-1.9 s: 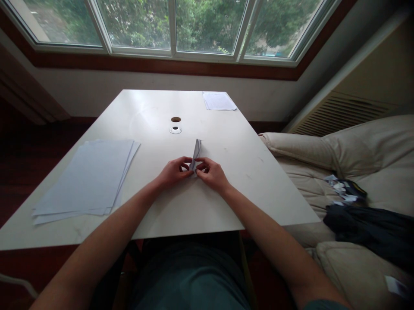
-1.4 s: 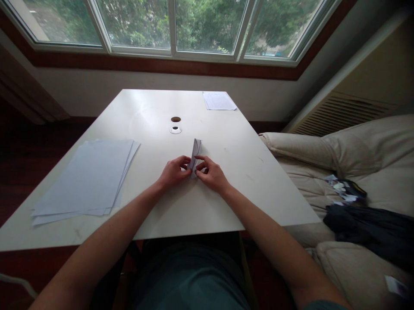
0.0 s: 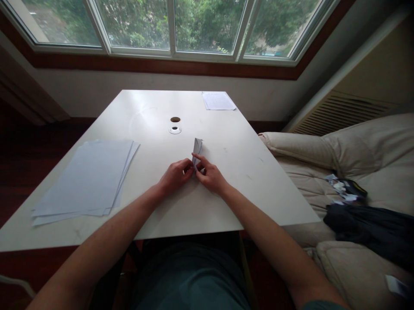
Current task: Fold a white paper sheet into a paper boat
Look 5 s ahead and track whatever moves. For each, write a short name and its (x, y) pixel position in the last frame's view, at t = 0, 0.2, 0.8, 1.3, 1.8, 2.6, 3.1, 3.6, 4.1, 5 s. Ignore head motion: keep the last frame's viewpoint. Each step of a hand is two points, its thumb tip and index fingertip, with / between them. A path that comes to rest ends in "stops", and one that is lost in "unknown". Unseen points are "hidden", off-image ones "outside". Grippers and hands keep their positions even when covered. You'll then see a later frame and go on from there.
folded white paper: (197, 152) (196, 153) (196, 153) (202, 153) (203, 153) (198, 155) (190, 158) (192, 155) (192, 160) (192, 163)
left hand: (191, 170)/(192, 171) (192, 170)/(193, 164) (192, 170)/(194, 169) (191, 172)/(196, 169) (191, 172)/(196, 170) (192, 174)/(195, 170) (170, 157)/(171, 146) (176, 157)/(177, 155) (176, 162)/(173, 159) (178, 169)/(180, 169)
right hand: (197, 172)/(192, 155) (197, 172)/(193, 155) (197, 173)/(195, 159) (196, 172)/(197, 164) (196, 171)/(198, 167) (199, 171)/(200, 172) (205, 175)/(207, 177) (211, 166)/(215, 171) (212, 164)/(214, 159) (210, 167)/(210, 163)

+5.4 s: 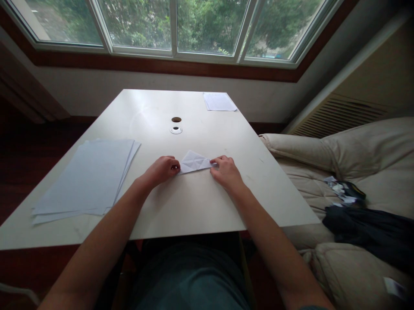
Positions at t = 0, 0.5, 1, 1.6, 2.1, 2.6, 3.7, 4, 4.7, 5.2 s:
left hand: (178, 170)/(180, 172) (179, 170)/(183, 173) (182, 171)/(182, 172) (182, 171)/(183, 170) (183, 170)/(185, 171) (182, 168)/(184, 171) (180, 165)/(183, 164) (177, 165)/(187, 162) (177, 165)/(186, 159) (179, 163)/(184, 159)
right hand: (213, 168)/(210, 163) (213, 166)/(210, 163) (212, 167)/(211, 163) (209, 169)/(212, 164) (208, 169)/(211, 166) (208, 168)/(211, 165) (207, 165)/(207, 164) (207, 165)/(206, 162) (216, 164)/(210, 156) (214, 160)/(212, 152)

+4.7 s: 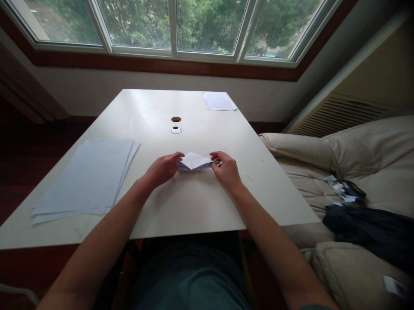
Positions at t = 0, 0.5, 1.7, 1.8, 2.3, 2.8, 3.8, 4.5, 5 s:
folded white paper: (194, 161) (194, 161) (193, 164) (193, 164) (192, 165) (191, 167) (190, 171) (191, 163) (193, 157)
left hand: (176, 164)/(185, 159) (178, 163)/(183, 158) (174, 171)/(183, 171) (173, 171)/(183, 170) (175, 167)/(181, 164) (177, 171)/(175, 166) (179, 174)/(182, 162) (179, 166)/(179, 161) (177, 162)/(176, 154)
right hand: (215, 163)/(209, 155) (213, 159)/(211, 152) (212, 165)/(209, 160) (211, 165)/(208, 161) (213, 168)/(207, 163) (213, 171)/(209, 166) (208, 176)/(205, 170) (208, 172)/(209, 166) (209, 165)/(212, 164)

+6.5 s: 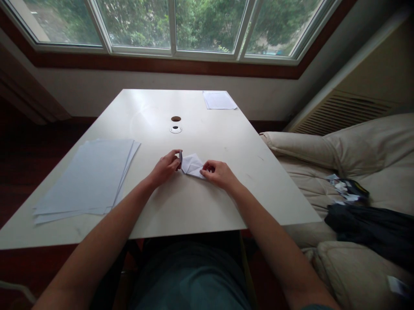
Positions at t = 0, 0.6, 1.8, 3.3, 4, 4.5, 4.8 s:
left hand: (179, 161)/(184, 153) (185, 159)/(186, 158) (187, 173)/(192, 157) (184, 164)/(188, 161) (189, 167)/(194, 162) (190, 167)/(192, 167) (188, 169)/(191, 163)
right hand: (203, 173)/(203, 173) (201, 172)/(203, 172) (213, 168)/(202, 170) (199, 169)/(199, 174) (202, 166)/(202, 159) (204, 165)/(202, 166) (204, 166)/(201, 167)

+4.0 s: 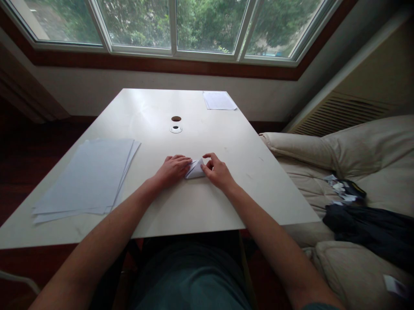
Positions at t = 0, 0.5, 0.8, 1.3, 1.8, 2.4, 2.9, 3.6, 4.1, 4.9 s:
left hand: (189, 167)/(195, 162) (190, 167)/(192, 167) (188, 168)/(191, 163) (188, 171)/(191, 168) (188, 168)/(187, 168) (187, 167)/(189, 165) (188, 167)/(190, 164) (187, 168)/(189, 162) (189, 168)/(188, 169) (194, 175)/(195, 168)
right hand: (202, 166)/(202, 159) (204, 165)/(202, 166) (204, 166)/(201, 166) (201, 168)/(201, 171) (201, 167)/(203, 171) (199, 166)/(200, 167) (200, 166)/(201, 167) (200, 165)/(201, 161) (197, 166)/(199, 168) (198, 169)/(198, 168)

